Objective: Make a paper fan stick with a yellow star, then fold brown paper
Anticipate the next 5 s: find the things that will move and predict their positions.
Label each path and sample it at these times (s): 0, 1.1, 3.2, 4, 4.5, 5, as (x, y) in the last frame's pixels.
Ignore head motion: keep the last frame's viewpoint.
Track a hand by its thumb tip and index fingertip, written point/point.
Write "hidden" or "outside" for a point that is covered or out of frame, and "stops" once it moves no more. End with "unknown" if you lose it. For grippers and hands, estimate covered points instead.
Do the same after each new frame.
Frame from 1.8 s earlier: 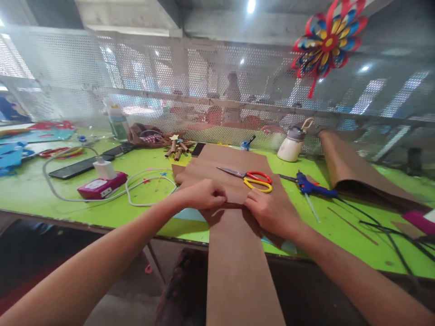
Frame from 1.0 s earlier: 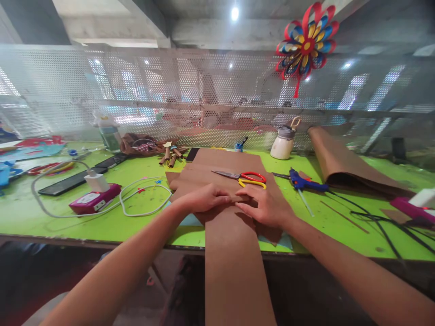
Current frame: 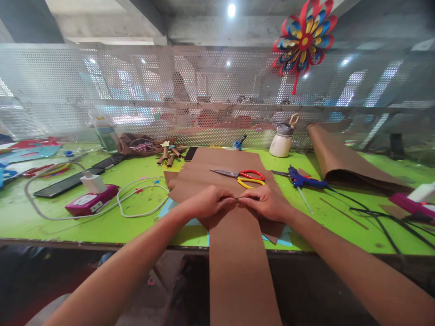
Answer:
long brown paper strip: (241, 261) (257, 256) (239, 226) (228, 234) stops
left hand: (234, 202)/(230, 209) (231, 193)/(223, 208) (228, 204)/(228, 206) (218, 210)/(223, 209) (216, 209)/(218, 209) (222, 208)/(218, 210)
right hand: (241, 201)/(239, 206) (252, 185)/(252, 191) unknown

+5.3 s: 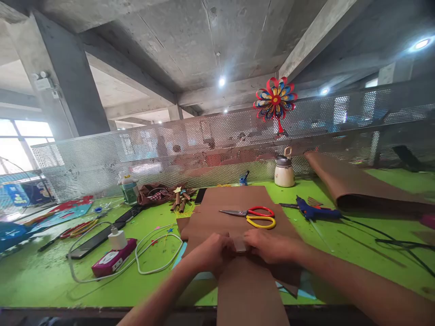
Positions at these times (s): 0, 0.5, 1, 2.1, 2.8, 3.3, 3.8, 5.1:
long brown paper strip: (249, 289) (249, 292) (250, 294) (256, 283) (258, 284) (262, 286) (262, 285) (259, 283)
left hand: (228, 260)/(234, 260) (219, 258)/(226, 259) (225, 260)/(226, 264) (238, 237)/(228, 247) (243, 239)/(241, 248) (243, 239)/(241, 249) (242, 240)/(238, 251) (240, 240)/(235, 254)
right hand: (254, 252)/(252, 254) (263, 252)/(257, 255) (262, 256)/(257, 260) (254, 233)/(251, 238) (244, 235)/(243, 239) (245, 233)/(252, 242) (246, 234)/(248, 241) (248, 236)/(249, 242)

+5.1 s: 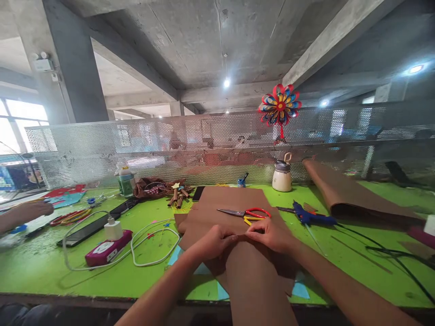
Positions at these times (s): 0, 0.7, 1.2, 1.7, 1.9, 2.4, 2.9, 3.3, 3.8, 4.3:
long brown paper strip: (256, 281) (257, 282) (254, 281) (248, 280) (248, 280) (254, 279) (247, 273) (248, 280) (238, 284) (241, 287)
left hand: (238, 238)/(233, 251) (237, 240)/(231, 252) (232, 241)/(228, 246) (229, 231)/(223, 240) (228, 230)/(222, 238) (232, 228)/(230, 232) (242, 246)/(244, 247) (237, 234)/(239, 242) (228, 249)/(230, 251) (232, 255)/(234, 253)
right hand: (247, 235)/(247, 241) (248, 236)/(251, 242) (250, 234)/(254, 240) (252, 232)/(258, 238) (254, 231)/(258, 238) (256, 223)/(246, 220) (251, 224)/(243, 229) (243, 242)/(247, 249) (245, 251)/(244, 250) (244, 250)/(244, 251)

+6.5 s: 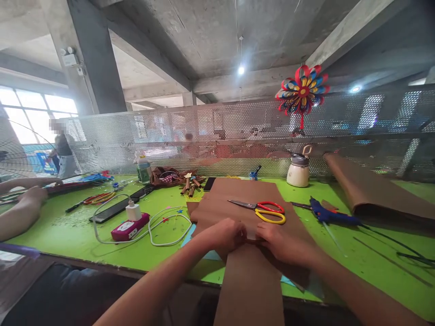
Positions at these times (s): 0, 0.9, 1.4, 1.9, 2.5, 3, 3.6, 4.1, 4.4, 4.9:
long brown paper strip: (251, 282) (256, 285) (254, 281) (267, 271) (259, 274) (266, 275) (262, 278) (261, 280) (261, 283) (259, 284)
left hand: (236, 243)/(242, 245) (233, 250)/(239, 247) (234, 244)/(242, 243) (253, 221)/(243, 233) (254, 226)/(249, 234) (256, 230)/(256, 235) (256, 231)/(255, 237) (252, 230)/(246, 241) (250, 232)/(244, 241) (248, 233)/(240, 241)
right hand: (263, 241)/(262, 245) (274, 245)/(267, 248) (267, 242)/(266, 247) (266, 220)/(262, 224) (261, 228)/(260, 225) (258, 225)/(264, 235) (259, 231)/(259, 238) (259, 231)/(260, 238) (258, 232)/(260, 240) (258, 233)/(257, 239)

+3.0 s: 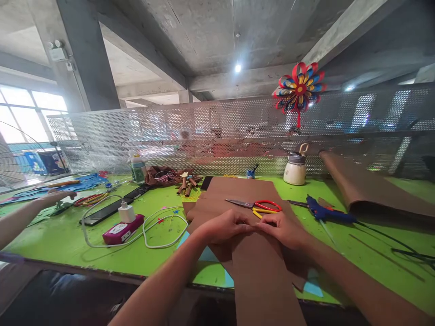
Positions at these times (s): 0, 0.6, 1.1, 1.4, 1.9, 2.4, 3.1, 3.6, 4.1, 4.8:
long brown paper strip: (264, 276) (260, 279) (259, 282) (260, 285) (258, 286) (262, 288) (259, 288) (251, 292) (250, 293) (254, 292)
left hand: (253, 230)/(254, 235) (254, 232)/(253, 237) (250, 231)/(243, 242) (248, 233)/(242, 242) (246, 234)/(238, 242) (245, 236)/(239, 244) (242, 230)/(232, 241) (249, 241)/(248, 244) (251, 243)/(245, 247) (247, 235)/(242, 242)
right hand: (256, 225)/(261, 236) (256, 231)/(257, 238) (256, 231)/(257, 238) (256, 233)/(258, 240) (256, 233)/(254, 240) (258, 234)/(265, 243) (266, 233)/(274, 242) (260, 237)/(270, 246) (253, 243)/(255, 249) (258, 235)/(264, 242)

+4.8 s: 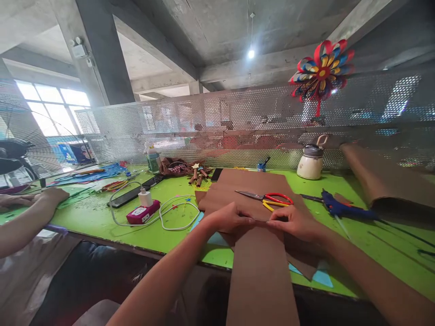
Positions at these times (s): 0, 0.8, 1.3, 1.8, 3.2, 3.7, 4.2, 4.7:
long brown paper strip: (262, 274) (267, 281) (326, 296) (258, 293) (268, 281) (269, 277) (270, 294) (288, 292)
left hand: (256, 223)/(251, 230) (256, 215)/(257, 219) (256, 206)/(259, 213) unknown
right hand: (268, 224)/(273, 231) (273, 224)/(260, 213) (272, 212)/(265, 214) (264, 223)/(265, 226) (274, 227)/(274, 230) (283, 230)/(281, 231) (274, 229)/(276, 230) (271, 222)/(268, 227)

